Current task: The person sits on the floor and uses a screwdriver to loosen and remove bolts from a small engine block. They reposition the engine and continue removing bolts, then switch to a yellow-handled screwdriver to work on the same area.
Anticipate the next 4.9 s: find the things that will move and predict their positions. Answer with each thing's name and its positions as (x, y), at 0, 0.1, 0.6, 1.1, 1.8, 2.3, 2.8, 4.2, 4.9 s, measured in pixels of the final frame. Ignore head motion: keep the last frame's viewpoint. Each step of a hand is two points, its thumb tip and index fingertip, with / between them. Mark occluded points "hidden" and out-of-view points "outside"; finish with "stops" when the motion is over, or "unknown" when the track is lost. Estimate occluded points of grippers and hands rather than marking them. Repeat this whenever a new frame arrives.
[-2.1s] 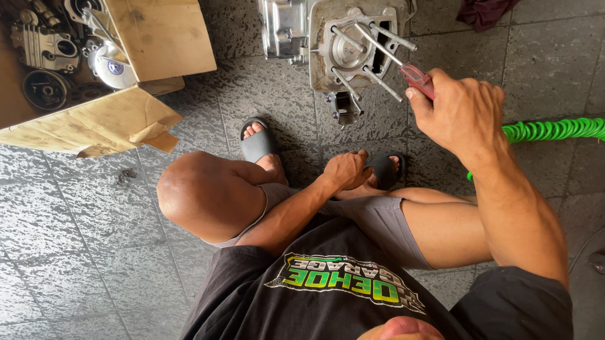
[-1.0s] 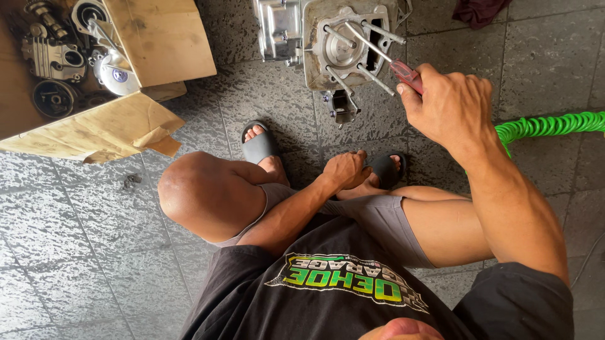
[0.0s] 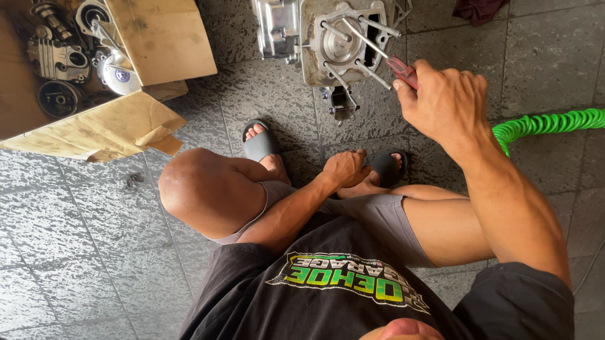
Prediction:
red air blow gun: (400, 69) (396, 71) (398, 70) (400, 69) (399, 54) (471, 61) (454, 121) (441, 122) (441, 122)
green coiled air hose: (546, 123) (546, 123) (547, 122) (547, 121) outside outside outside (582, 121) (582, 121)
left hand: (370, 168)/(359, 156) (369, 168)/(359, 156) (369, 167)/(358, 156) (370, 168)/(359, 157) (380, 158)/(369, 145) (375, 157)/(363, 147) (372, 160)/(359, 148) (365, 171)/(358, 161) (367, 171)/(359, 159)
right hand: (400, 85)/(419, 84) (397, 87)/(415, 84) (398, 84)/(417, 83) (399, 85)/(419, 81) (406, 71)/(423, 68) (464, 75)/(458, 79) (455, 132)/(464, 131) unknown

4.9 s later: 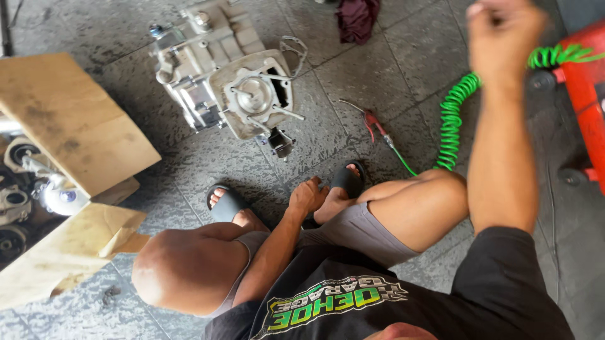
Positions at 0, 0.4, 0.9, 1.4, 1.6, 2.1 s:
right hand: (482, 12)/(481, 13) (348, 156)/(338, 150) (347, 93)/(344, 83) (345, 84)/(346, 81) (354, 71)/(354, 71) (287, 85)/(292, 76)

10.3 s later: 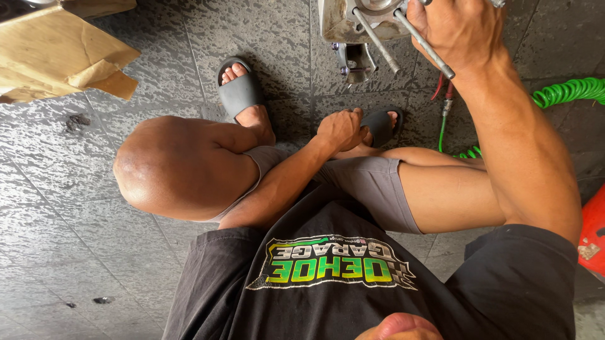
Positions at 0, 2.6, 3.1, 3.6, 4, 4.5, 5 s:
yellow-handled screwdriver: hidden hidden hidden hidden (470, 181) outside outside
right hand: outside/(429, 1) (548, 76)/(548, 94) (506, 150)/(505, 167) outside (450, 198)/(474, 143) outside (547, 205)/(552, 189)

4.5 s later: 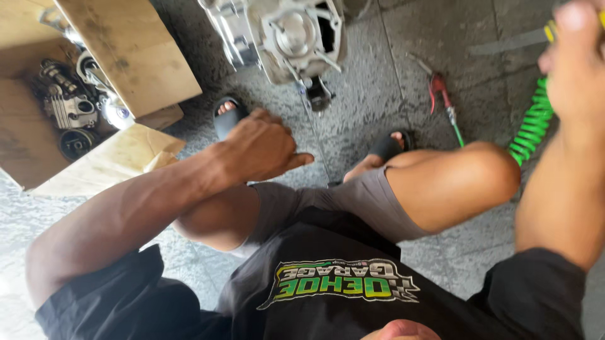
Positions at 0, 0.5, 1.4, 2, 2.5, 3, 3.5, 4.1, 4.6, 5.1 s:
yellow-handled screwdriver: (554, 30) (520, 92) (389, 61) (376, 53) (380, 54) (399, 47) (429, 41) (399, 46) (439, 37) hidden
left hand: (315, 161)/(287, 146) (362, 194)/(348, 147) (306, 175)/(300, 163) (306, 174)/(299, 161) (306, 171)/(300, 160) (310, 169)/(302, 157) stops
right hand: (531, 40)/(533, 32) (467, 121)/(468, 106) (387, 65)/(379, 57) (374, 57)/(370, 54) (380, 57)/(378, 58) (397, 50)/(396, 57) (408, 43)/(406, 56) (402, 40)/(402, 60) (410, 35)/(408, 61) (400, 37)/(408, 56)

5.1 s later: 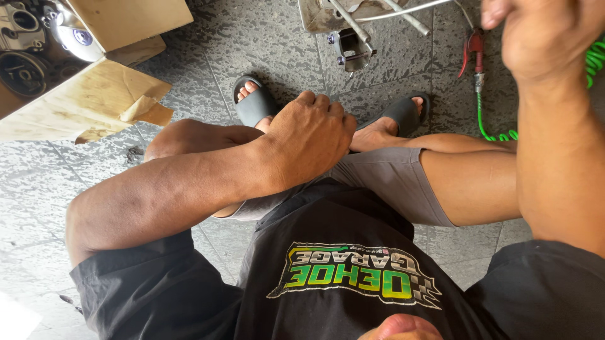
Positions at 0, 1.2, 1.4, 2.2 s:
yellow-handled screwdriver: hidden hidden (415, 32) (415, 65)
left hand: (334, 143)/(327, 126) (305, 62)/(275, 46) (304, 49)/outside (339, 19)/outside

